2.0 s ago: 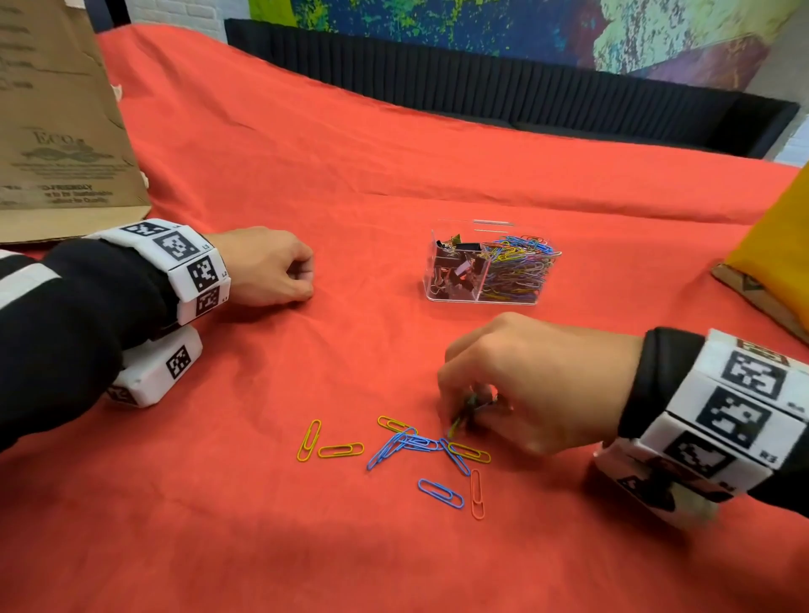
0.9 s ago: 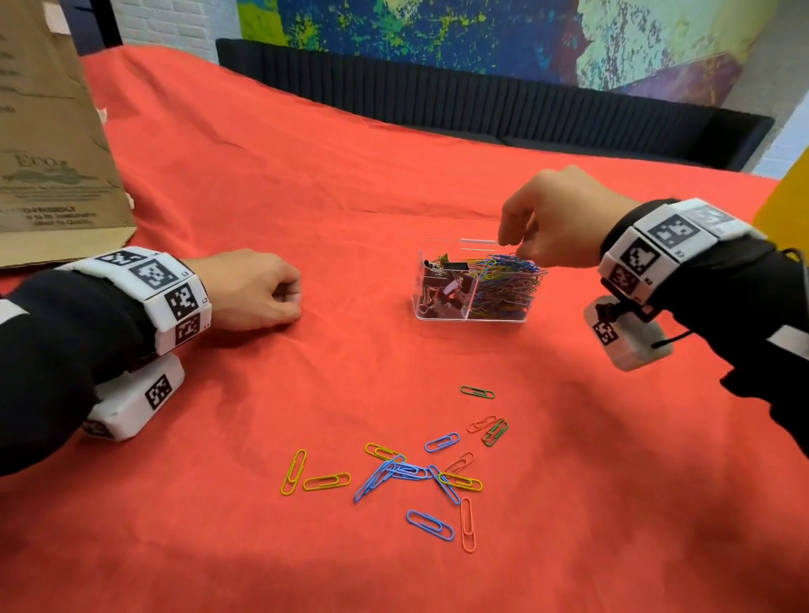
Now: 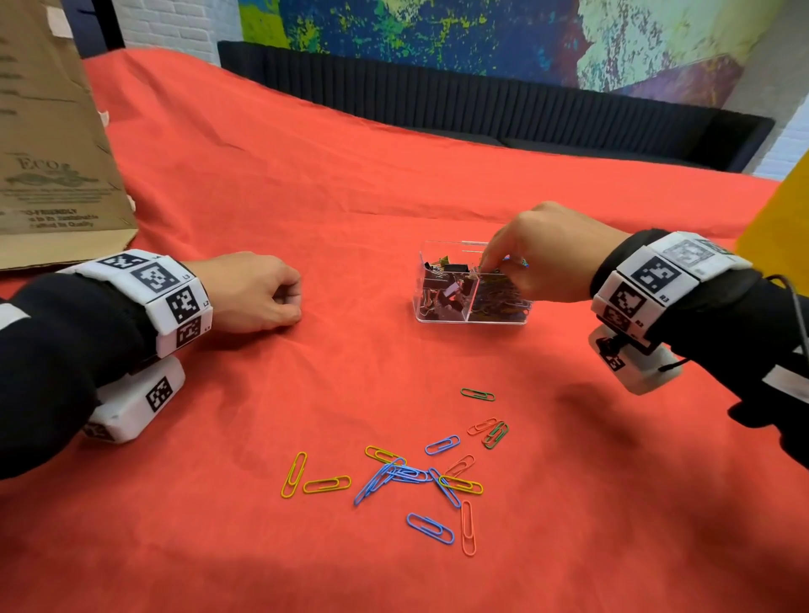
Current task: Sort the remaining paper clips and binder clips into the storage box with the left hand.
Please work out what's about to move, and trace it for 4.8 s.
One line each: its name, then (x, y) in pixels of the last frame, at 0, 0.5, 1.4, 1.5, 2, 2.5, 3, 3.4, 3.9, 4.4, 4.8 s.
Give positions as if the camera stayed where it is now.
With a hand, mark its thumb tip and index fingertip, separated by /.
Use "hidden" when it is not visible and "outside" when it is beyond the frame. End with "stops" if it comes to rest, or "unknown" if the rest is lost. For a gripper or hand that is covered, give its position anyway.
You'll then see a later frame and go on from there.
blue paper clip: (442, 445) (442, 445) (442, 445) (442, 445) (442, 445) (442, 445) (442, 445) (442, 445) (436, 450) (455, 482) hidden
red paper clip: (468, 528) (468, 528) (468, 528) (468, 528) (468, 528) (468, 528) (468, 528) (468, 528) (468, 528) (497, 435) (517, 373)
red paper clip: (483, 426) (483, 426) (483, 426) (483, 426) (484, 425) (516, 359) hidden hidden hidden hidden hidden
green paper clip: (478, 394) (478, 394) (478, 394) (478, 394) (484, 414) (516, 359) hidden hidden hidden hidden hidden
green paper clip: (496, 435) (496, 435) (496, 435) (496, 435) (495, 423) (501, 390) (501, 390) (499, 393) (445, 444) hidden hidden
right hand: (512, 265)/(476, 275) (509, 262)/(471, 274) (498, 393)/(435, 383) (511, 423)/(433, 407) (503, 430)/(473, 433) (520, 365)/(495, 369) (521, 251)/(508, 245) (510, 402)/(480, 401) (471, 445)/(422, 456) (476, 504)/(436, 508) (509, 395)/(495, 400)

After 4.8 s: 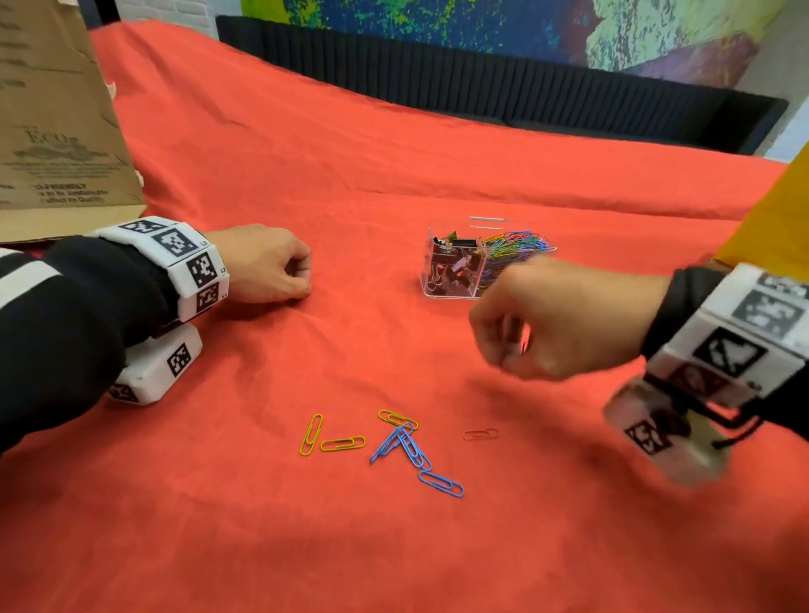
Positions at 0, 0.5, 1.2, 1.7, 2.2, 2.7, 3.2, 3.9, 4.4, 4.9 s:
yellow paper clip: (311, 435) (311, 435) (311, 435) (311, 435) (311, 435) (311, 435) (311, 435) (311, 435) (311, 435) (361, 449)
yellow paper clip: (343, 444) (343, 444) (343, 444) (343, 444) (343, 444) (343, 444) (343, 444) (343, 444) (343, 444) (376, 439)
yellow paper clip: (398, 420) (398, 420) (398, 420) (398, 420) (412, 424) (428, 406) (428, 406) (428, 406) (397, 423) (394, 426)
blue paper clip: (441, 484) (441, 484) (441, 484) (441, 484) (419, 449) (451, 360) hidden hidden hidden hidden
blue paper clip: (415, 451) (415, 451) (415, 451) (415, 451) (405, 441) (452, 356) hidden hidden hidden hidden
red paper clip: (482, 434) (482, 434) (482, 434) (449, 414) (404, 431) hidden hidden hidden hidden hidden
right hand: (516, 361)/(503, 365) (524, 226)/(514, 222) (498, 296)/(473, 296) (477, 421)/(459, 418) (434, 451)/(376, 449) (462, 356)/(449, 358) (532, 228)/(513, 225) (500, 266)/(467, 271) (427, 413)/(363, 417) (388, 454)/(371, 444)

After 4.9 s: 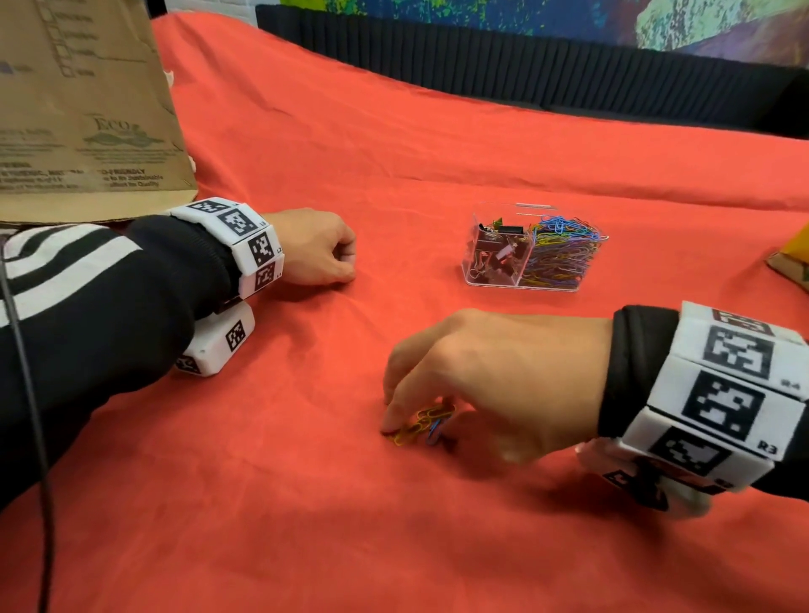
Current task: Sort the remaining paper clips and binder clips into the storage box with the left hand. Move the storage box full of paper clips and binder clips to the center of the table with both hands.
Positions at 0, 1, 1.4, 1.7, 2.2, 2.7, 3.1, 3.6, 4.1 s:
left hand: (350, 269)/(343, 272) (352, 270)/(343, 273) (353, 271)/(345, 272) (353, 270)/(344, 273) (353, 272)/(344, 274) (354, 271)/(345, 274) (354, 271)/(345, 273) (353, 273)/(342, 274) (495, 256)/(480, 223)
right hand: (435, 438)/(419, 427) (583, 216)/(563, 216) (567, 225)/(546, 222) (555, 225)/(537, 229) (557, 221)/(542, 223) (540, 225)/(544, 216) (550, 219)/(547, 208) (609, 219)/(574, 210) (574, 266)/(567, 230)

